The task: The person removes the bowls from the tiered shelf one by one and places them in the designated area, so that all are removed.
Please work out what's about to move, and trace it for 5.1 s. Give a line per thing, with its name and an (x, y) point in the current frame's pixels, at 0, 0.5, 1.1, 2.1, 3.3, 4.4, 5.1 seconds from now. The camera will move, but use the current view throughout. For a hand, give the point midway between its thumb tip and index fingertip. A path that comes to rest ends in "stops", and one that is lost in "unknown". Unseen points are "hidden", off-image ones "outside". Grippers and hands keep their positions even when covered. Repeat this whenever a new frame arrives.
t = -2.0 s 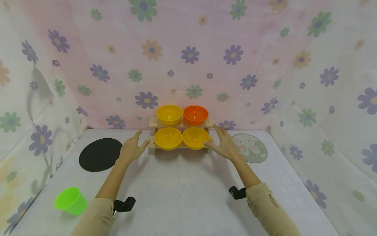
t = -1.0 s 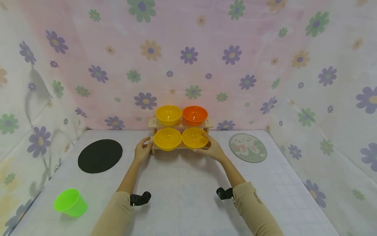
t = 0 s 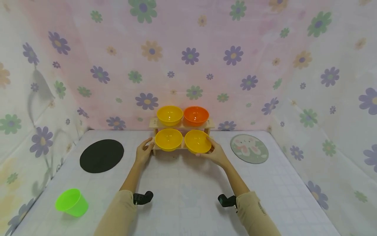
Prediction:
yellow bowl: (198, 142) (197, 151) (185, 164) (166, 170) stops
right hand: (205, 144) (205, 153) (192, 166) (173, 171) (180, 145) (175, 142) (181, 143)

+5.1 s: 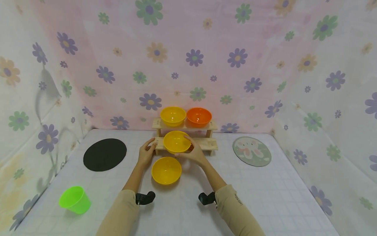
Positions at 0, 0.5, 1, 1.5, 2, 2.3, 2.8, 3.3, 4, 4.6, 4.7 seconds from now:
yellow bowl: (177, 142) (184, 146) (190, 150) (195, 157) (198, 162) (197, 166) (196, 169) stops
right hand: (183, 144) (190, 148) (197, 152) (201, 159) (204, 165) (204, 168) (203, 170) (203, 171) (203, 171) (206, 164) (206, 161)

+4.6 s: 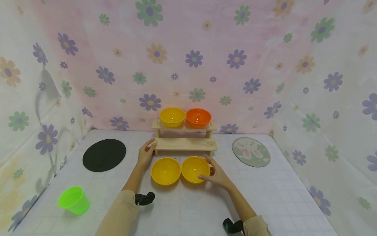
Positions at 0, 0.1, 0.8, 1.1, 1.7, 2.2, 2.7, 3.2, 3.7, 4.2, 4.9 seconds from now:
orange bowl: (199, 118) (199, 118) (199, 118) (199, 118) (199, 118) (199, 118) (200, 118) (202, 121) (207, 123) (212, 128) (218, 138)
right hand: (205, 165) (206, 161) (213, 127) (209, 119) (204, 118) (205, 119) (207, 120) (209, 122) (214, 125) (219, 130) (225, 139)

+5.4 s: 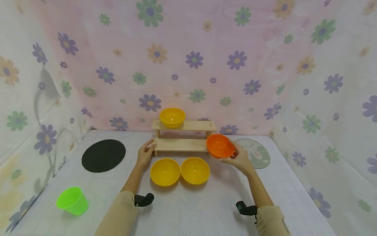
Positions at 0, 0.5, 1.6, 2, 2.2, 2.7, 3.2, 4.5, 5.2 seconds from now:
orange bowl: (220, 147) (222, 156) (223, 167) stops
right hand: (228, 149) (229, 158) (230, 170) (230, 171) (229, 171) (230, 170) (231, 156) (195, 121) (182, 119)

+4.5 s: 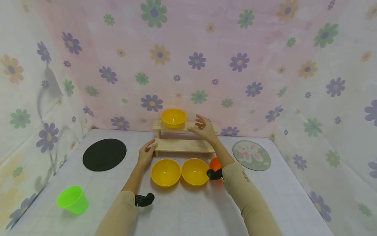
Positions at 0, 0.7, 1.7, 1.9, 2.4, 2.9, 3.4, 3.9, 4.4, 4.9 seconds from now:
yellow bowl: (174, 118) (174, 119) (176, 120) (177, 121) (179, 125) (183, 130) (189, 137) (195, 142) (201, 146) (208, 149)
right hand: (197, 121) (184, 119) (183, 122) (184, 122) (187, 127) (191, 132) (196, 138) (201, 144) (208, 148) (215, 151)

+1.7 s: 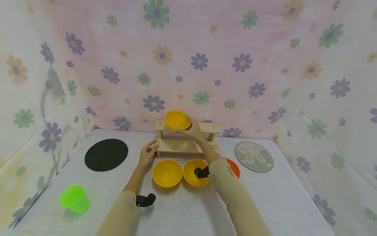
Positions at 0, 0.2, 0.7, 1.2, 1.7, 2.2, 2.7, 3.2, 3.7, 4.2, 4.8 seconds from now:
yellow bowl: (178, 121) (179, 122) (181, 126) (185, 131) (190, 137) (197, 143) (203, 147) (210, 150) (215, 152) (222, 154) (233, 157)
right hand: (185, 122) (186, 123) (189, 127) (193, 133) (198, 139) (203, 145) (210, 149) (217, 152) (222, 155) (229, 158) (240, 160)

